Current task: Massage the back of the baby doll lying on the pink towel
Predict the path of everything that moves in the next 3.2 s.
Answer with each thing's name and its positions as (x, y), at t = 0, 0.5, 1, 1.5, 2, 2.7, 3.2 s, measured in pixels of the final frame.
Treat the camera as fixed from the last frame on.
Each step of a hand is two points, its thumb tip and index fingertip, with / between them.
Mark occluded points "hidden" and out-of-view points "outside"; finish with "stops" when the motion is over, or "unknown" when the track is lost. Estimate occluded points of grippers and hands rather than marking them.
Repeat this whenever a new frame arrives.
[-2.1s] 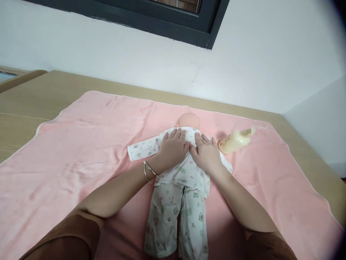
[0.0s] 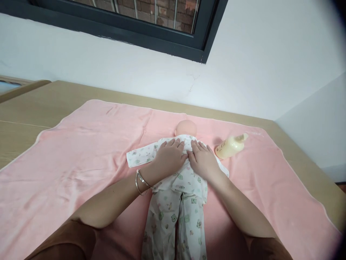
left hand: (185, 154)/(184, 143) (184, 150)/(182, 138) (185, 148)/(182, 138) (185, 158)/(188, 147) (184, 150)/(185, 139) (180, 139)/(184, 141) (183, 147)/(186, 140)
right hand: (190, 151)/(191, 141) (189, 148)/(192, 138) (190, 147)/(193, 140) (190, 157)/(191, 146) (190, 147)/(191, 138) (183, 153)/(185, 140) (200, 153)/(199, 140)

